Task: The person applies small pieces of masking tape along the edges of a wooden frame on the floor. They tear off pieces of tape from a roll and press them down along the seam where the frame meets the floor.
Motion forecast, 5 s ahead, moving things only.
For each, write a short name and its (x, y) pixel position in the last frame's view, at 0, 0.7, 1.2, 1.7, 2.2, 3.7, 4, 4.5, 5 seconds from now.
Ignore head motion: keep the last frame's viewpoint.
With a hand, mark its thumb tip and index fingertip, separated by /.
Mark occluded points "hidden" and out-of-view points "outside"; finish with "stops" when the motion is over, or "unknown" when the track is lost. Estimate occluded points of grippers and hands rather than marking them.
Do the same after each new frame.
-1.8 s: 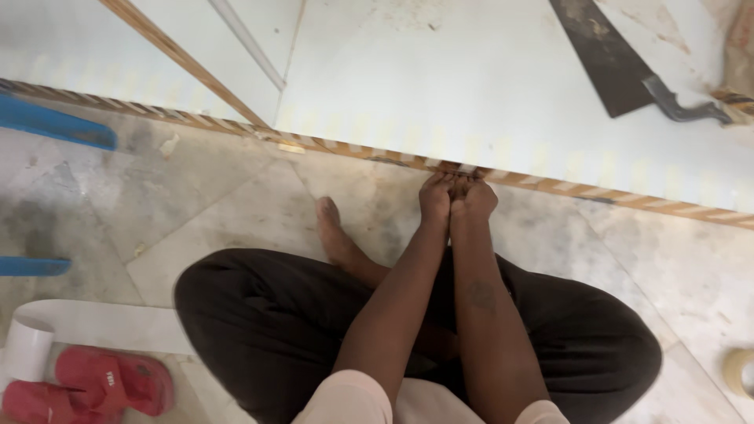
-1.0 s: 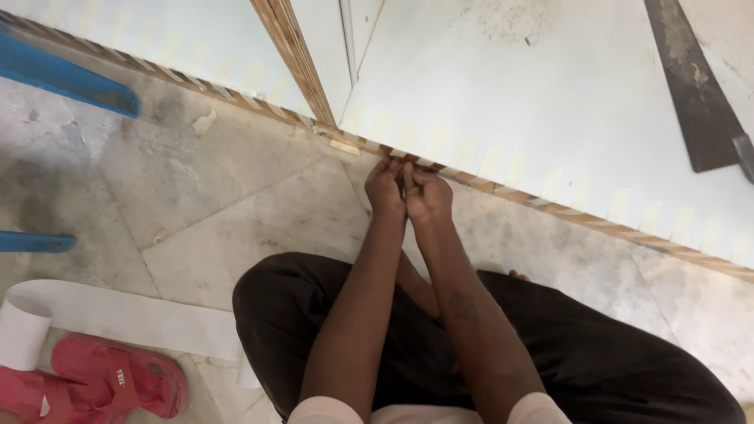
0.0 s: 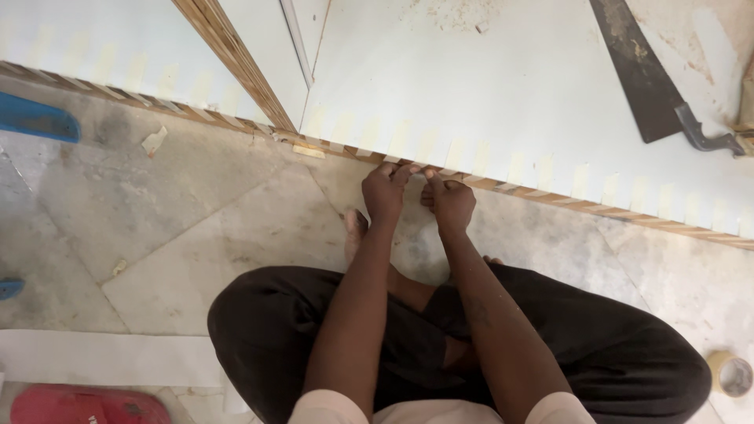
left hand: (415, 165)/(405, 177) (457, 194)/(437, 205) (480, 189)/(457, 205) (514, 184)/(484, 192) (502, 192)/(478, 202) (488, 226)/(472, 231) (480, 234)/(465, 237) (567, 194)/(582, 174) (601, 186)/(614, 158)
right hand: (426, 172)/(429, 194) (461, 174)/(460, 198) (512, 179)/(490, 192) (545, 199)/(508, 194) (561, 204)/(525, 194) (605, 203)/(576, 203) (590, 194)/(576, 204) (708, 203)/(707, 216) (637, 154)/(682, 147)

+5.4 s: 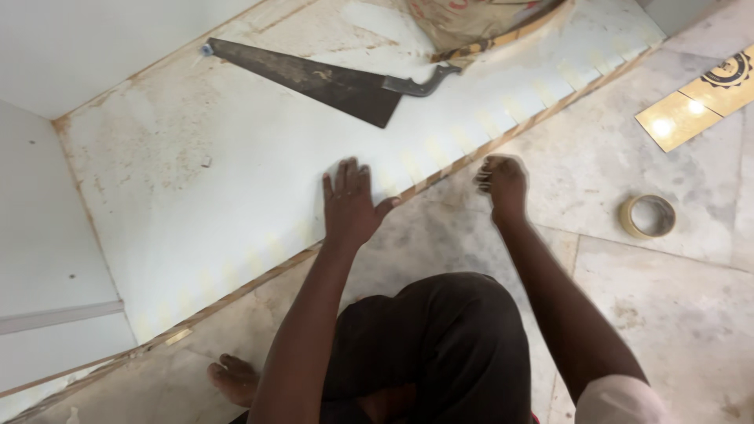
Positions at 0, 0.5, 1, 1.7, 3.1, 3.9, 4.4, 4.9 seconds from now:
left hand: (396, 200)/(363, 167) (429, 188)/(410, 162) (432, 196)/(410, 157) (430, 190)/(409, 154) (407, 213)/(389, 165) (375, 233)/(358, 210) (229, 293)/(226, 314) (223, 297)/(221, 305)
right hand: (494, 161)/(486, 161) (427, 207)/(438, 185) (444, 192)/(475, 162) (479, 165)/(510, 149) (534, 154)/(568, 124) (502, 117)/(502, 115) (262, 268)/(244, 236) (229, 293)/(204, 261)

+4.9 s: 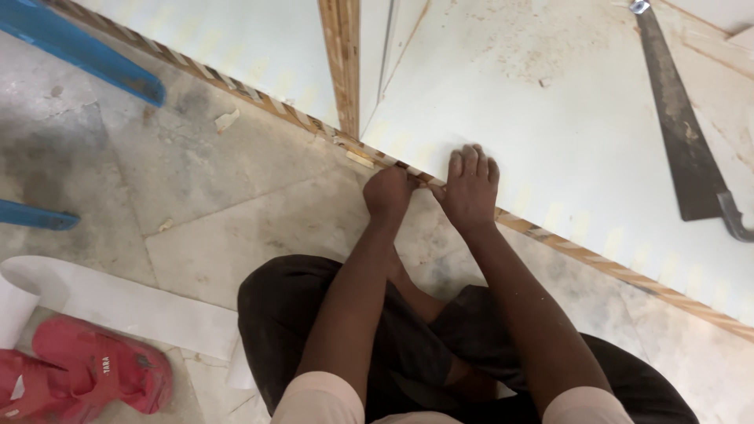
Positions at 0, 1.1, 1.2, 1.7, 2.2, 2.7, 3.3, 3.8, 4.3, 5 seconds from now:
left hand: (418, 181)/(406, 181) (386, 172)/(378, 164) (390, 170)/(376, 157) (394, 163)/(388, 152) (357, 147)/(334, 131) (334, 152)/(307, 134) (311, 136)/(276, 120) (304, 130)/(267, 110) (269, 106)/(249, 94) (261, 91)/(215, 88)
right hand: (433, 187)/(460, 152) (425, 177)/(445, 142) (430, 176)/(426, 137) (408, 150)/(398, 121) (430, 155)/(401, 130) (421, 155)/(396, 128) (424, 155)/(399, 129) (421, 156)/(401, 135) stops

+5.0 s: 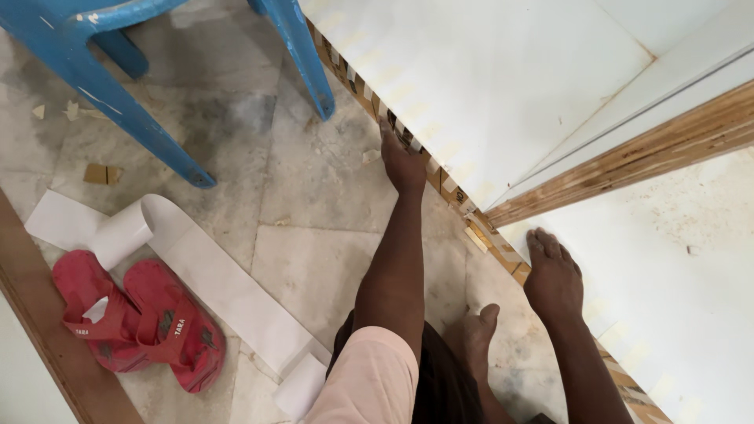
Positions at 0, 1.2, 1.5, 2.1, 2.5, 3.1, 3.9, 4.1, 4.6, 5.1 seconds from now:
left hand: (418, 138)/(382, 120) (364, 124)/(349, 112) (427, 141)/(432, 127) (463, 131)/(473, 107) (458, 220)/(455, 199) (463, 212)/(456, 213) (464, 219)/(465, 215) (469, 219)/(469, 217) (471, 228)/(472, 222) (532, 271)/(529, 260)
right hand: (544, 265)/(533, 234) (541, 255)/(525, 224) (548, 245)/(530, 214) (534, 240)/(521, 209) (496, 278)/(487, 252) (479, 297)/(478, 261) (484, 250)/(472, 216) (483, 254)/(477, 223) (486, 298)/(484, 287) (583, 357)/(570, 362)

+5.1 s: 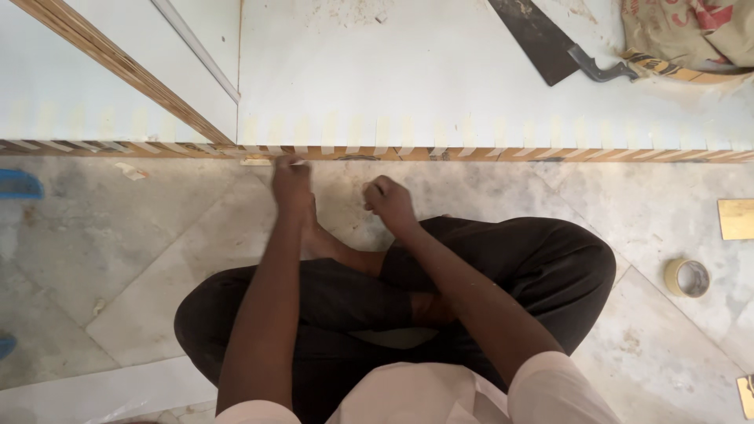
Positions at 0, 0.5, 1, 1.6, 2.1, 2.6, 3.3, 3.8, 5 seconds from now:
left hand: (304, 162)/(297, 156) (418, 223)/(396, 193) (296, 195)/(309, 184) (386, 215)/(371, 194) (402, 174)/(396, 130) (442, 171)/(433, 127) (423, 142)/(419, 119) (402, 213)/(398, 212) (452, 200)/(446, 204)
right hand: (366, 186)/(368, 196) (397, 184)/(386, 193) (362, 214)/(325, 186) (384, 194)/(385, 171) (429, 163)/(408, 134) (487, 144)/(468, 115) (518, 117)/(523, 104) (417, 214)/(416, 208) (485, 169)/(520, 165)

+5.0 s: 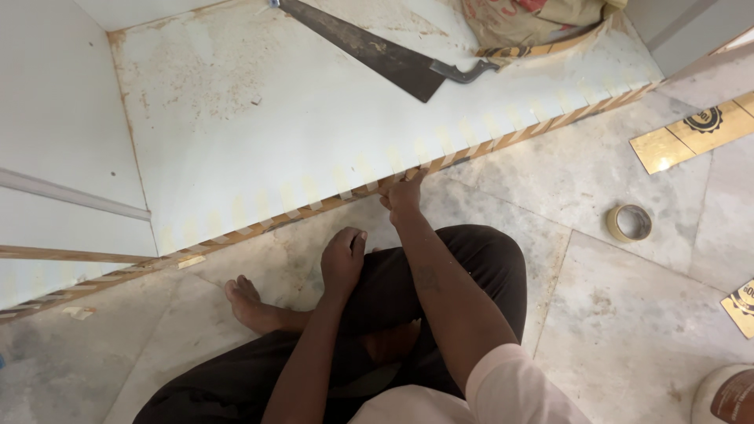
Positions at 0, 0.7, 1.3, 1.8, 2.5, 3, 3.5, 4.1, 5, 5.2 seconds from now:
left hand: (362, 233)/(361, 237) (365, 231)/(364, 230) (340, 206)/(343, 226) (342, 201)/(335, 221) (341, 209)/(331, 222) (314, 210)/(307, 230) (315, 212)/(306, 226) (292, 221)/(286, 237) (265, 240)/(297, 232) (261, 260)/(294, 244)
right hand: (394, 187)/(425, 170) (426, 176)/(418, 174) (371, 195)/(370, 191) (356, 199)/(373, 219) (348, 210)/(368, 218) (322, 206)/(352, 224) (326, 212)/(349, 222) (299, 217)/(324, 233) (293, 239)/(297, 244) (292, 247)/(296, 246)

